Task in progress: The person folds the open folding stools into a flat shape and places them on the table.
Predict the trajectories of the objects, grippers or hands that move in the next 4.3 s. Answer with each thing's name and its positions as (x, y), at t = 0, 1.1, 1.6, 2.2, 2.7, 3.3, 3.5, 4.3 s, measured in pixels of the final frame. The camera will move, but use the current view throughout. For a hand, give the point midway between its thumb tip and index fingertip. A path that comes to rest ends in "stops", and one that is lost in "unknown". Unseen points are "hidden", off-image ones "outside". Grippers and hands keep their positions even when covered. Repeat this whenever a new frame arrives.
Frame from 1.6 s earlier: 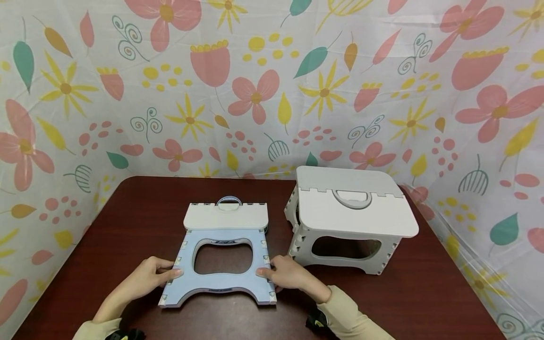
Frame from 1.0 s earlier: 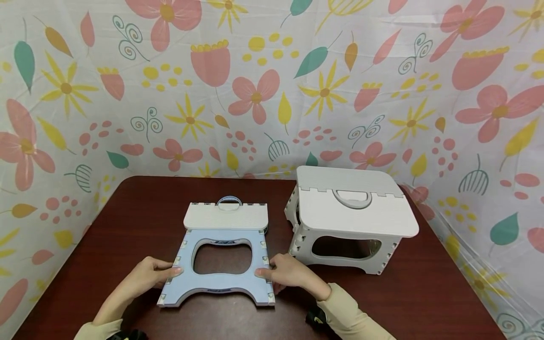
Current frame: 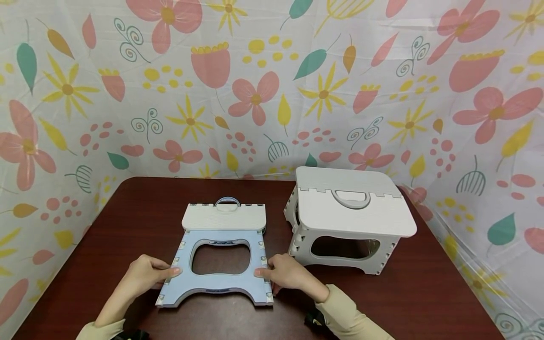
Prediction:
left hand: (186, 271) (188, 273) (186, 278) (186, 256) (209, 253) (264, 260) (272, 259) (292, 249)
right hand: (270, 278) (269, 279) (269, 279) (273, 279) (289, 279) (315, 287) (323, 289) (353, 292)

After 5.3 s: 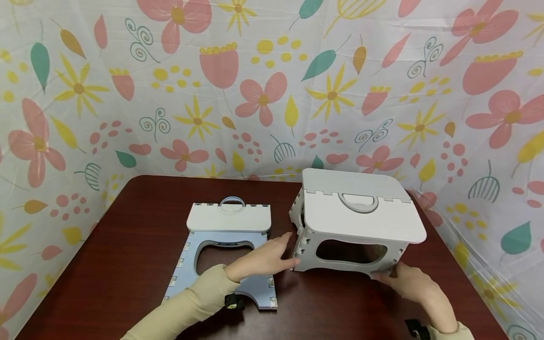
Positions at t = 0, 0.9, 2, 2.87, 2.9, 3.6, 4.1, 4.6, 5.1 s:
left hand: (304, 245) (317, 248) (319, 250) stops
right hand: (389, 270) (383, 254) (381, 256) stops

